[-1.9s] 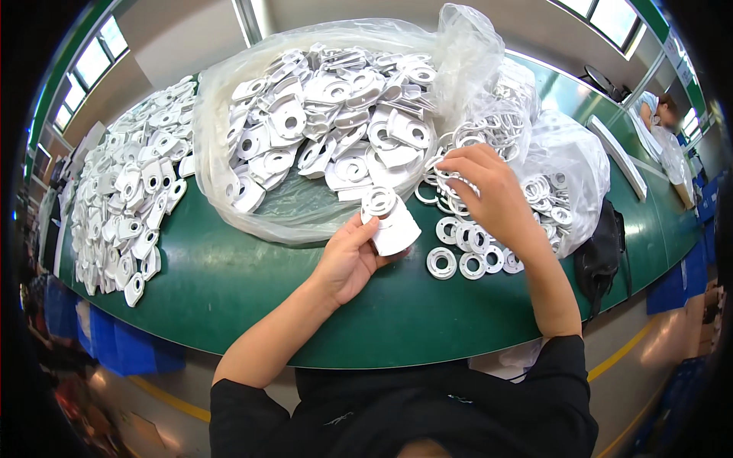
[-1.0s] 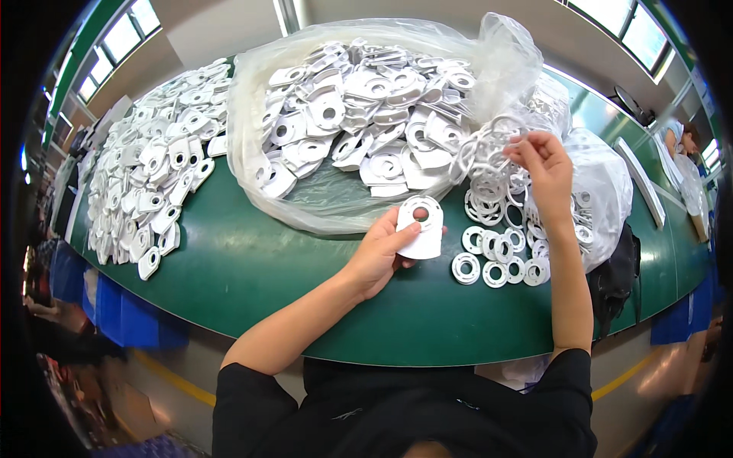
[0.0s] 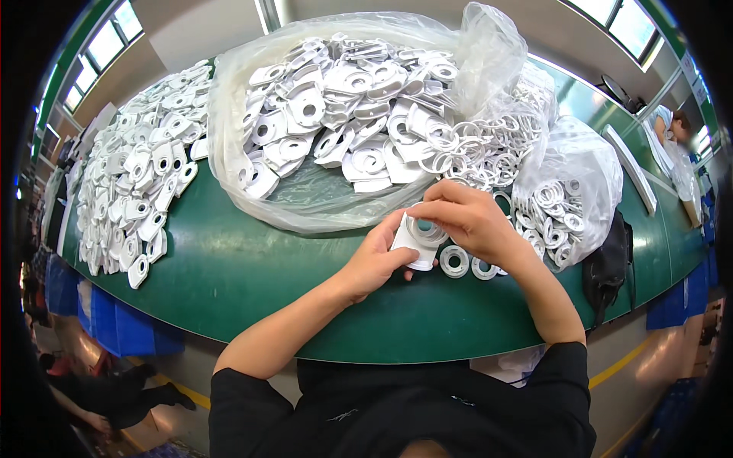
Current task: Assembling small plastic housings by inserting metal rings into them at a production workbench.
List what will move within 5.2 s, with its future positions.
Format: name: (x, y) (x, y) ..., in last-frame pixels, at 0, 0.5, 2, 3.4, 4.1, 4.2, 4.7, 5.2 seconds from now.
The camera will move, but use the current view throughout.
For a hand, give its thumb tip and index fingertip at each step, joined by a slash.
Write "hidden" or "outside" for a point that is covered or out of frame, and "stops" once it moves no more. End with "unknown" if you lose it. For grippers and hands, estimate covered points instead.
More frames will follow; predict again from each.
white plastic housing: (417, 242) (417, 244) (428, 243) (280, 132) hidden hidden hidden hidden
white plastic housing: hidden hidden hidden hidden (344, 155) (335, 155) (394, 216) (415, 252)
flat white ring insert: (454, 261) (454, 261) (454, 261) (454, 261) (456, 264) (449, 260) (425, 223) (422, 234)
left hand: (416, 253)/(426, 213) (422, 243)/(429, 215) (410, 225)/(411, 240) (283, 160)/(300, 142) (337, 180)/(343, 150) (328, 181)/(332, 154) (383, 205)/(405, 202) (419, 228)/(435, 239)
right hand: (439, 218)/(418, 208) (435, 222)/(414, 210) (425, 221)/(418, 219) (439, 243)/(430, 228) (457, 273)/(447, 252) (452, 267)/(445, 249) (442, 224)/(439, 212) (432, 222)/(432, 209)

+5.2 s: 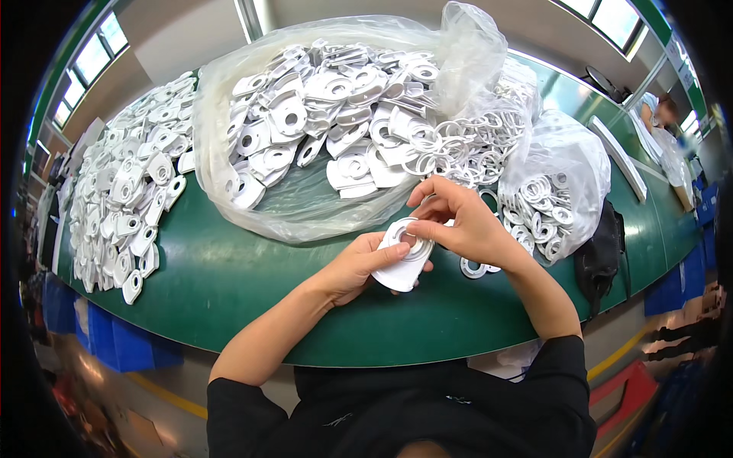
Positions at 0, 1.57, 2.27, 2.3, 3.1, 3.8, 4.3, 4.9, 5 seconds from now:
white plastic housing: (402, 255) (389, 232) (385, 225) (385, 225) (401, 264) (415, 247) (397, 225) (402, 233) (399, 236)
thin white split ring: hidden (396, 200) (389, 208) (389, 208) (409, 252) (405, 242) (392, 209) (407, 217) (405, 219)
flat white ring insert: (408, 237) (390, 216) (387, 210) (388, 210) (407, 252) (404, 243) (392, 211) (403, 221) (401, 223)
left hand: (404, 231)/(422, 241) (384, 227)/(396, 209) (387, 222)/(393, 201) (387, 223)/(392, 202) (394, 239)/(387, 244) (392, 227)/(395, 241) (398, 228)/(387, 208) (395, 247)/(393, 226) (395, 253)/(401, 235)
right hand: (417, 224)/(417, 211) (432, 212)/(420, 204) (419, 242)/(397, 228) (418, 242)/(396, 229) (408, 235)/(411, 230) (405, 224)/(400, 224) (410, 206)/(404, 205) (410, 226)/(408, 204) (411, 225)/(406, 202)

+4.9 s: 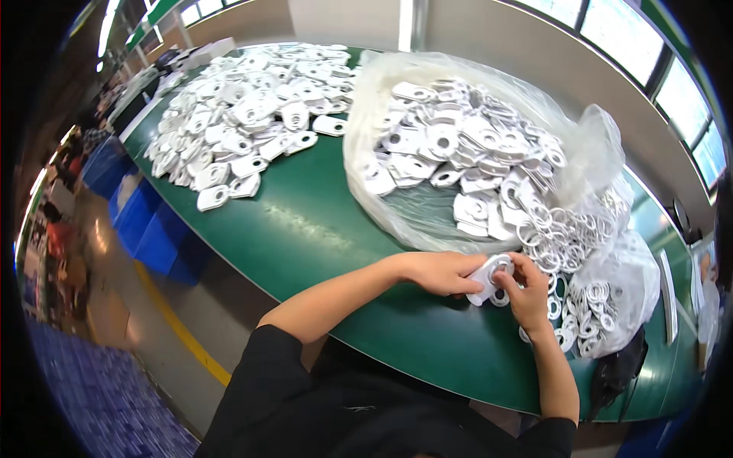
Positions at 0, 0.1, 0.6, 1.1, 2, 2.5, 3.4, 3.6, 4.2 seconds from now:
white plastic housing: (472, 212) (472, 212) (472, 212) (472, 213) (498, 231) (490, 317) (488, 291) (487, 287) (478, 262)
thin white split ring: hidden hidden hidden hidden hidden hidden (522, 279) (551, 291) (500, 298)
flat white ring insert: (499, 295) (499, 295) (496, 294) (494, 296) (523, 291) (501, 304) (492, 281) (490, 276) (478, 252)
left hand: (482, 287)/(485, 270) (481, 291)/(488, 280) (295, 54)/(300, 57) (462, 217)/(468, 203) (478, 237)/(479, 221) (494, 308)/(499, 303) (487, 292)/(494, 279) (488, 295)/(493, 274) (492, 290)/(482, 260)
right hand: (497, 276)/(503, 258) (498, 276)/(502, 256) (492, 307)/(496, 286) (490, 309)/(492, 298) (509, 304)/(533, 284) (494, 323)/(507, 294) (520, 298)/(525, 288) (545, 289)/(550, 278) (504, 307)/(506, 282)

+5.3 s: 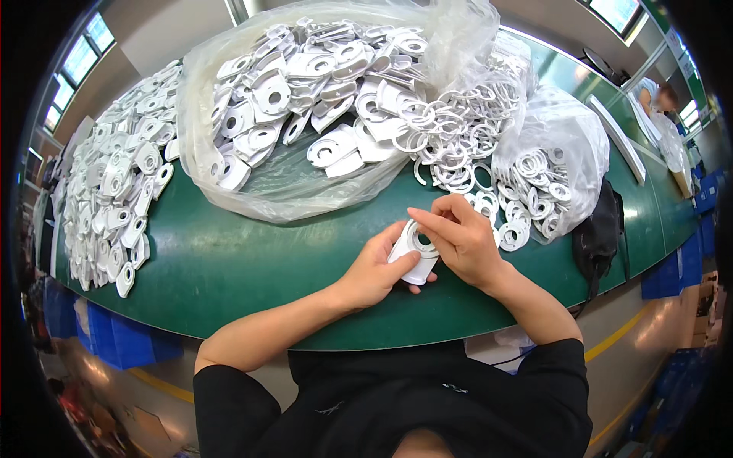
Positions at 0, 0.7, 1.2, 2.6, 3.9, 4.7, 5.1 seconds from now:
white plastic housing: (415, 252) (416, 260) (424, 223) (417, 241) (427, 248) hidden hidden
thin white split ring: (425, 237) (423, 251) (418, 209) (422, 230) (427, 233) hidden hidden
flat white ring insert: (424, 238) (422, 251) (418, 211) (422, 231) (428, 234) hidden hidden
large clear bag of housings: (305, 110) (305, 110) (305, 110) (305, 110) (305, 110) (318, 101) (341, 89)
left hand: (421, 255)/(427, 228) (414, 247)/(408, 248) (410, 228)/(417, 217) (419, 262)/(409, 224) (422, 264)/(415, 231) (210, 94)/(199, 107) (254, 25)/(259, 21)
right hand: (427, 227)/(414, 211) (428, 240)/(427, 236) (444, 205)/(430, 204) (418, 238)/(428, 221) (434, 221)/(441, 224) (412, 267)/(403, 246) (647, 330)/outside

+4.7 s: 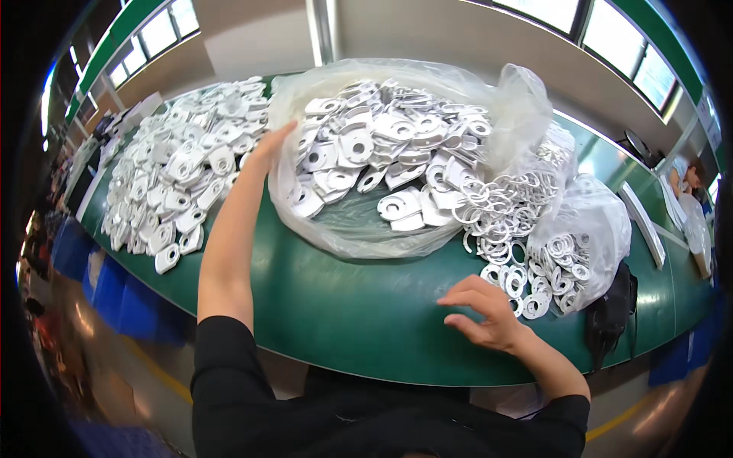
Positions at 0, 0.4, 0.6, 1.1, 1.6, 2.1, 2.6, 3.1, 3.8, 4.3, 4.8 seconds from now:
white plastic housing: hidden hidden hidden hidden hidden hidden (355, 123) (432, 281) (434, 284) (428, 274) (431, 270)
thin white split ring: hidden hidden hidden hidden hidden hidden hidden hidden hidden (484, 239) (527, 231)
flat white ring insert: hidden hidden hidden hidden hidden hidden hidden (505, 279) (440, 276) (432, 262) (432, 258)
large clear bag of housings: (384, 157) (413, 153) (411, 153) (376, 166) stops
left hand: (291, 123)/(276, 130) (351, 76)/(354, 72) (368, 70)/(374, 67) (343, 92)/(338, 82) (398, 104)/(378, 85) (370, 145)/(364, 124) (370, 142)/(350, 108) (422, 249)/(445, 241) (424, 259)/(446, 264) (428, 261)/(440, 260) (432, 271)/(438, 254)
right hand: (449, 317)/(447, 298) (616, 343)/(434, 409) (643, 305)/(427, 437) (630, 364)/(399, 415) (637, 268)/(489, 259) (603, 426)/(517, 424) (393, 401)/(371, 385) (499, 287)/(508, 271) (451, 265)/(445, 259) (482, 241)/(482, 226) (528, 225)/(519, 212)

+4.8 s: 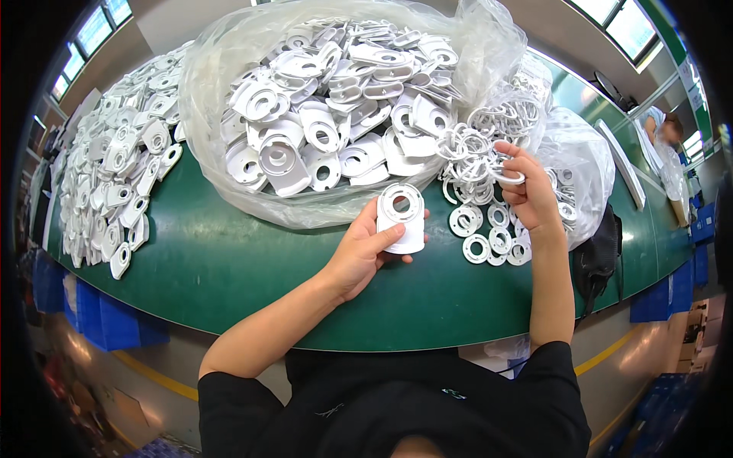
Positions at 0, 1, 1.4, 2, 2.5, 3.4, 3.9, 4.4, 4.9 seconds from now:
white plastic housing: (401, 219) (406, 222) (403, 225) (412, 245) (411, 235) (411, 236) (415, 227) (186, 89) hidden
thin white split ring: (506, 167) (408, 207) (406, 210) (420, 231) (412, 219) (400, 228) (416, 214) hidden hidden
flat white ring insert: (401, 204) (407, 208) (405, 211) (420, 232) (412, 220) (400, 229) (416, 215) hidden hidden
left hand: (402, 220)/(407, 199) (410, 232)/(413, 202) (405, 224)/(410, 202) (416, 243)/(421, 221) (402, 226)/(405, 233) (393, 210)/(391, 211) (415, 240)/(403, 208) (174, 91)/(172, 95) outside
right hand: (507, 160)/(495, 146) (427, 204)/(428, 205) (423, 212)/(426, 206) (424, 214)/(417, 205) (428, 200)/(418, 202) (415, 219)/(414, 222) (411, 224)/(424, 212) (414, 224)/(407, 210) (410, 231)/(405, 222)

